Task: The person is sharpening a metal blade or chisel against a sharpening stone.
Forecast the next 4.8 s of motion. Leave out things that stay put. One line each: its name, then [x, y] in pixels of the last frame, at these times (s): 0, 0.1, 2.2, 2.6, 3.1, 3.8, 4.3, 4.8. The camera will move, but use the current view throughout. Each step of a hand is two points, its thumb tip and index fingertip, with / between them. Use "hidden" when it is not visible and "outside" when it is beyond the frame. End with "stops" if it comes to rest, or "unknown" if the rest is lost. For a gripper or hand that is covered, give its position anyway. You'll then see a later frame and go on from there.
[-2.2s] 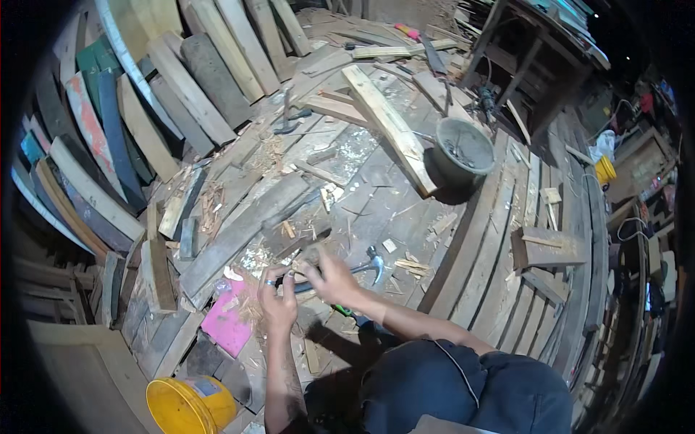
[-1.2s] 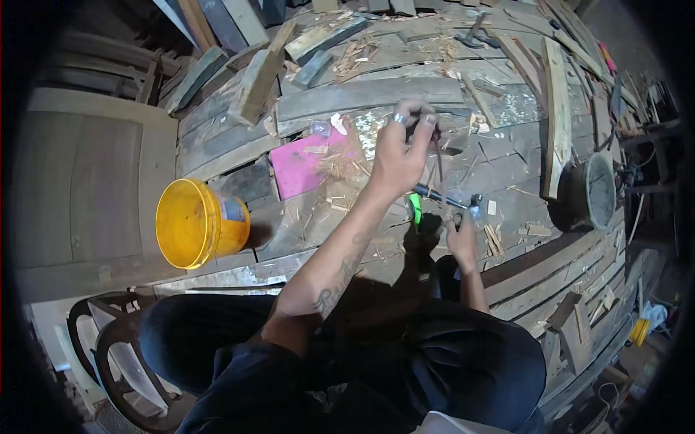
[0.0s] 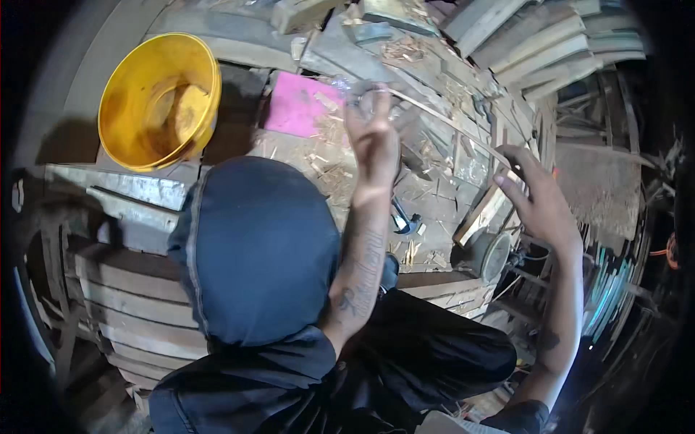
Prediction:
gray-blue sharpening stone: [370, 33] [370, 33] [370, 33] [370, 33] [370, 33] [370, 33] [376, 32] [358, 93]
long thin wooden stick: [447, 123] [442, 120] [407, 210] stops
left hand: [386, 87]/[377, 81] [387, 86]/[380, 83] [554, 9]/[557, 6] outside [381, 12]/[377, 2] [363, 49]/[353, 31] [363, 44]/[352, 29] [345, 106]/[342, 88]
right hand: [510, 177]/[511, 159] [494, 171]/[496, 153] [396, 274]/[397, 267] [390, 270]/[393, 262] [385, 228]/[391, 220] [391, 222]/[398, 220] [381, 224]/[388, 215] [384, 224]/[391, 217]

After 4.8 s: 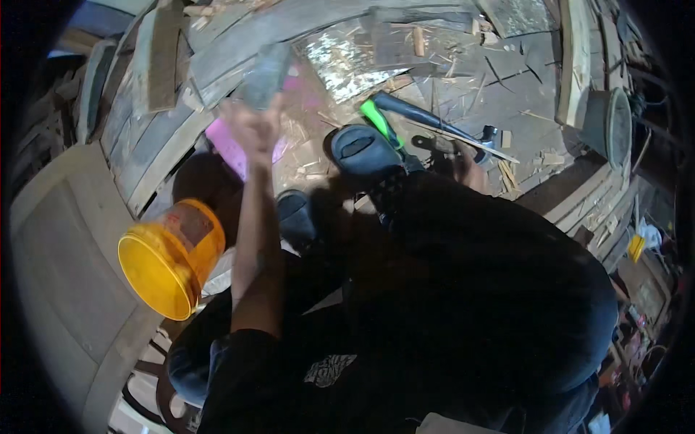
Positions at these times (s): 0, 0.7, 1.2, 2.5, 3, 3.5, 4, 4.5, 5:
gray-blue sharpening stone: [266, 76] [321, 146] [321, 127] [323, 135] [324, 133] [323, 131] [320, 130] [322, 133] [326, 134]
wooden-handled chisel: [440, 148] hidden [333, 159] [331, 166] [333, 161] [325, 149] [323, 151] [329, 162] [326, 130]
left hand: [275, 95]/[251, 87] [321, 163]/[314, 161] [311, 132]/[310, 133] [317, 172]/[312, 156] [324, 168]/[322, 158] [330, 170]/[328, 167] [326, 166]/[327, 170] [323, 169]/[321, 160] [328, 165]/[324, 157]

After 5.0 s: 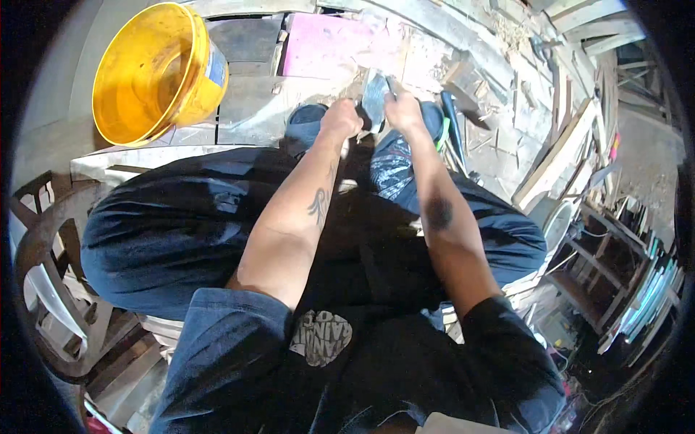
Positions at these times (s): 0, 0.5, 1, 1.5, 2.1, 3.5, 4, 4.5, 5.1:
wooden-handled chisel: [393, 90] [400, 101] [392, 95] [379, 113] [381, 105] [382, 106] [374, 116] [379, 101] [383, 99]
right hand: [386, 93]/[389, 82] [393, 100]/[392, 97] [387, 102]/[392, 87] [375, 119]/[377, 108] [378, 114]/[379, 100] [377, 113]/[381, 103] [372, 113]/[375, 105] [374, 114]/[374, 110] [379, 109]/[377, 103]

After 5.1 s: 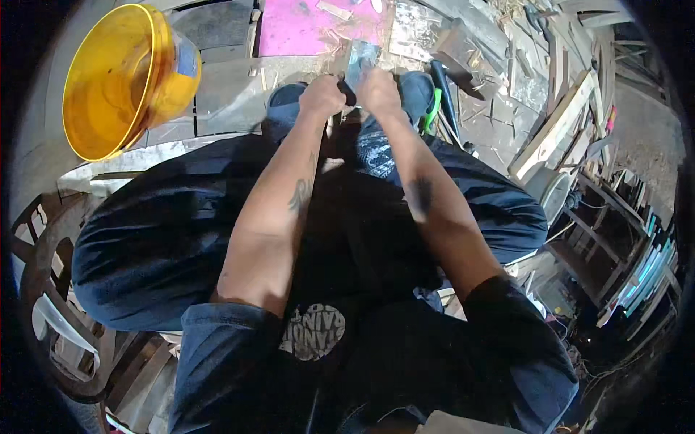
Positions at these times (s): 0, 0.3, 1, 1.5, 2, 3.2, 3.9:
gray-blue sharpening stone: [362, 64] [362, 63] [361, 64] [359, 71] [417, 111] [417, 111] hidden
wooden-handled chisel: [369, 72] [369, 71] [367, 76] [407, 66] [510, 87] [478, 102] [455, 114]
left hand: [335, 95]/[334, 88] [337, 93]/[337, 85] [335, 97]/[335, 93] [342, 93]/[332, 87] [538, 50]/[522, 26] [478, 89]/[466, 53] [451, 75]/[470, 48]
right hand: [365, 83]/[363, 76] [364, 79]/[364, 76] [364, 85]/[364, 78] [401, 60]/[397, 46] [512, 79]/[486, 71] [494, 105]/[452, 87] [469, 75]/[437, 123]

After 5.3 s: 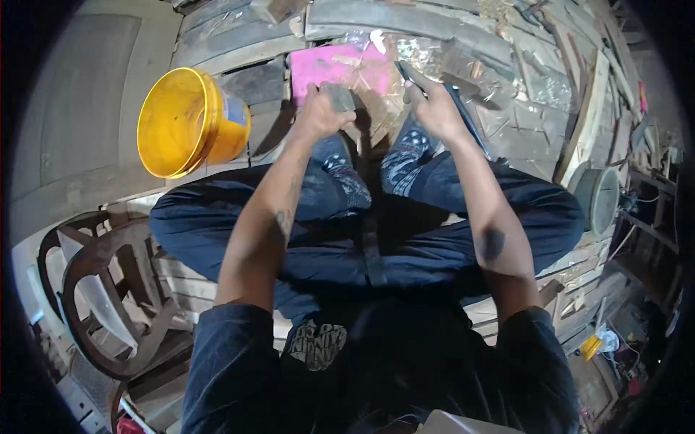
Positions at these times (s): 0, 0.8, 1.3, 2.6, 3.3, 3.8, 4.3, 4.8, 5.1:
gray-blue sharpening stone: [338, 100] [323, 120] [326, 120] [347, 97] [401, 115] [379, 87] [361, 79] [365, 81] [373, 85]
wooden-handled chisel: [415, 84] [353, 117] [350, 114] [474, 74] [496, 126] [496, 89] [501, 85] [481, 62] [468, 65]
dark brown wooden block: [474, 72] [474, 72] [474, 72] [474, 72] [474, 72] [474, 72] [474, 72] [448, 71] [415, 86]
left hand: [345, 117]/[333, 98] [322, 147]/[300, 119] [326, 147]/[304, 119] [344, 96]/[340, 102] [388, 100]/[409, 103] [369, 76]/[381, 75] [350, 68]/[364, 69] [358, 71]/[363, 73] [364, 79]/[369, 76]
right hand: [408, 92]/[403, 73] [356, 124]/[344, 112] [351, 122]/[341, 108] [455, 67]/[459, 41] [488, 118]/[481, 118] [481, 84]/[493, 93] [485, 82]/[493, 82] [465, 63]/[468, 53] [425, 69]/[422, 63]

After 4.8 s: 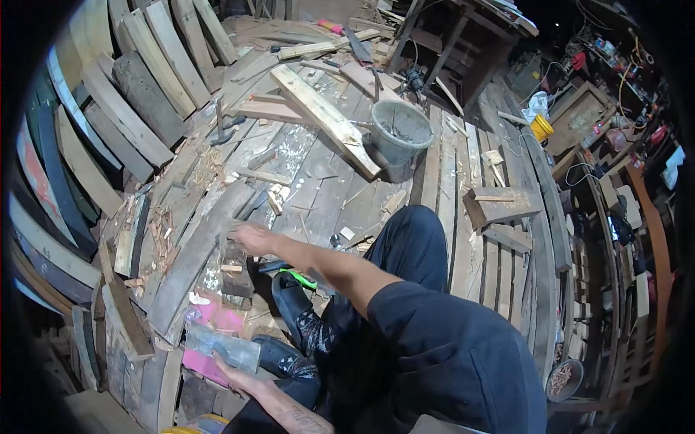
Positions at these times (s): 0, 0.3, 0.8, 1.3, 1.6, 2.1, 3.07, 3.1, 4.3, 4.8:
gray-blue sharpening stone: [223, 347] [228, 341] [246, 330] [236, 329] [256, 315] [251, 319] [251, 310] stops
wooden-handled chisel: [239, 231] [238, 246] [238, 270] [255, 262] [282, 256] [268, 322] [267, 315] [268, 316] [268, 319] [256, 318]
dark brown wooden block: [238, 268] [242, 300] [238, 302] [228, 307] stops
left hand: [212, 352]/[217, 340] [220, 348]/[221, 337] [233, 331]/[231, 331] [226, 332]/[224, 334] [247, 315]/[241, 318] [279, 336]/[249, 326] [271, 336]/[230, 315] [271, 335]/[229, 314] [269, 338]/[234, 313] [269, 332]/[229, 308]
right hand: [236, 248]/[229, 239] [232, 283]/[226, 280] [238, 280]/[237, 273] [258, 267]/[252, 256] [281, 269]/[276, 250] [277, 323]/[260, 309] [272, 323]/[258, 308] [275, 324]/[261, 310] [276, 327]/[260, 312] [266, 329]/[248, 312]

